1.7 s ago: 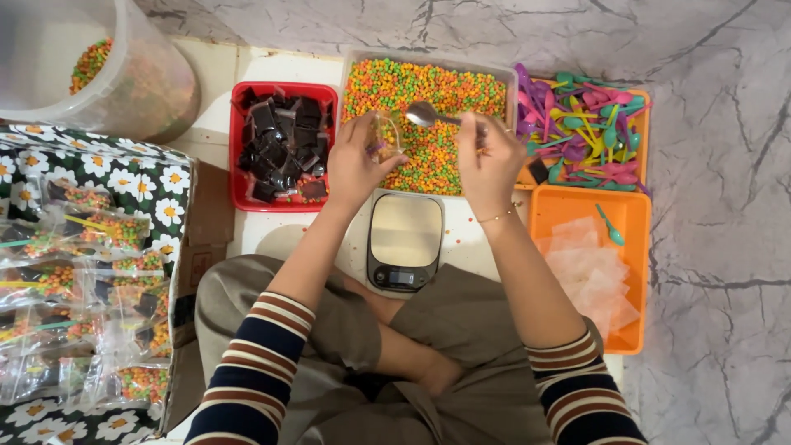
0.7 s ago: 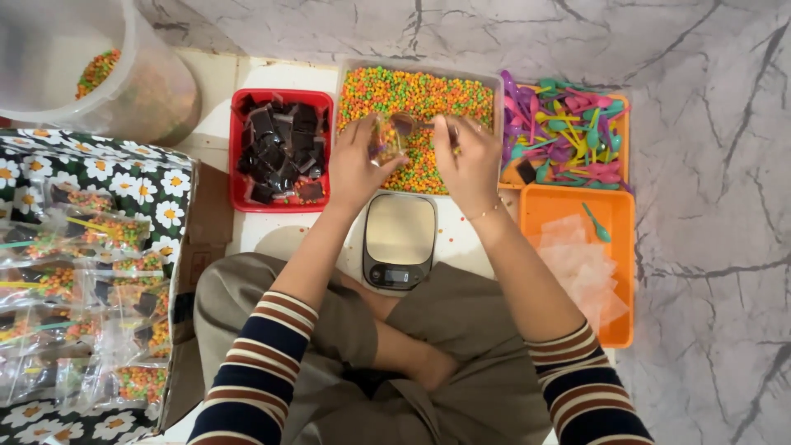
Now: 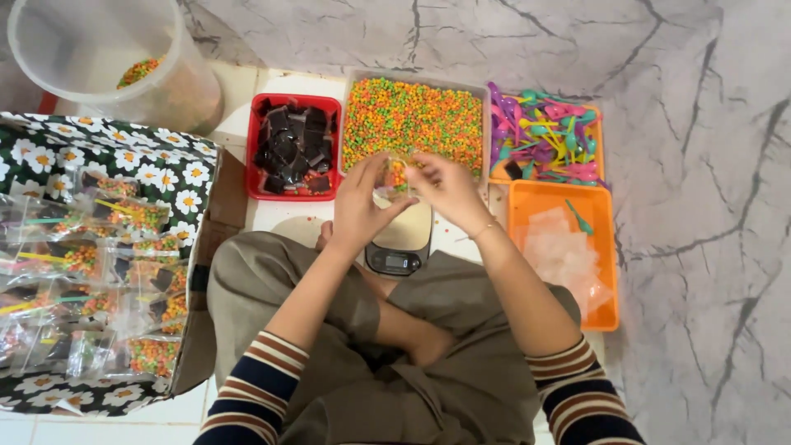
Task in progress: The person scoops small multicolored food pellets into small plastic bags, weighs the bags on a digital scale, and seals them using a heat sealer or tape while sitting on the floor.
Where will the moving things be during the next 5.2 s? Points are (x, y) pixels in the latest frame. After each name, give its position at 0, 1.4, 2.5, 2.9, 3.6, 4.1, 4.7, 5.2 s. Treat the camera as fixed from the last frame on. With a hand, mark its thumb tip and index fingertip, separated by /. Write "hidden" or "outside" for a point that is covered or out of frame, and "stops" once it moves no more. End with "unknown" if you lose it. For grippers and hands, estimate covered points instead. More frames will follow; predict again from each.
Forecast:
clear bag of pellets with purple spoon: (394, 177) (419, 222) (408, 215) (408, 215) (381, 208) (259, 179) (208, 204) (284, 211)
left hand: (416, 202)/(388, 155) (282, 261)/(249, 242) (266, 261)/(256, 248) (267, 264)/(258, 252) (360, 258)/(329, 212) (280, 196)/(236, 149) (241, 209)/(175, 171) (305, 211)/(257, 171)
right hand: (414, 171)/(415, 162) (455, 224)/(457, 220) (516, 242)/(517, 234) (473, 241)/(475, 234) (406, 211)/(410, 207) (330, 163)/(321, 157) (291, 192)/(303, 189) (288, 235)/(285, 200)

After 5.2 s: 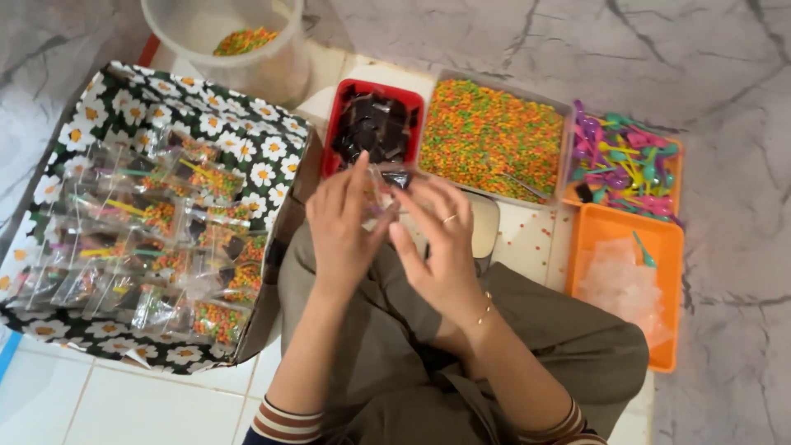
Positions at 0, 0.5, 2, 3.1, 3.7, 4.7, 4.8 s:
clear bag of pellets with purple spoon: (381, 200) (469, 308) outside (501, 407) (249, 240) (233, 193) (233, 207)
dark chocolate piece: (395, 179) (472, 318) outside (512, 428) (242, 230) hidden hidden
left hand: (396, 204)/(369, 155) (496, 345)/(483, 292) outside (534, 431)/(532, 418) (234, 240)/(230, 223) (207, 190)/(177, 181) (240, 195)/(220, 177)
right hand: (394, 225)/(396, 189) (488, 329)/(489, 321) outside/(561, 440) (542, 410)/(547, 404) (500, 361)/(504, 326) (489, 327)/(486, 307) (491, 326)/(487, 305)

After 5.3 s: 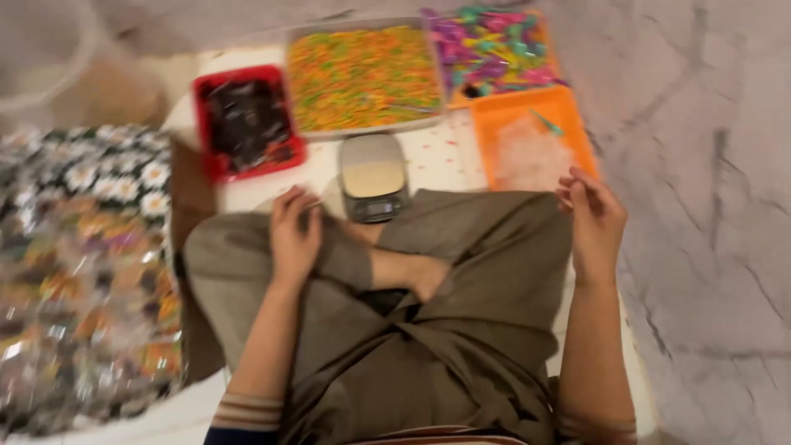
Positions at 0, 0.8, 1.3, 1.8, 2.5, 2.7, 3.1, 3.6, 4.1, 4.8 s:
empty clear plastic bag: hidden (532, 170) (495, 200) (470, 209) (475, 206) (480, 207) (493, 188) (477, 141) (474, 142) (480, 149)
left hand: (315, 211)/(316, 201) (334, 219)/(334, 213) (466, 193)/(448, 169) (470, 218)/(462, 218) (475, 205)/(464, 218) (475, 208)/(466, 210) (498, 216)/(517, 154) (485, 169)/(486, 115) (483, 168)/(483, 116) (497, 169)/(484, 116)
right hand: (573, 185)/(571, 173) (539, 165)/(543, 161) (534, 177)/(536, 170) (474, 211)/(483, 199) (477, 220)/(481, 207) (491, 213)/(497, 210) (502, 198)/(511, 191) (487, 111)/(482, 102) (506, 94)/(505, 93) (544, 114)/(546, 110)

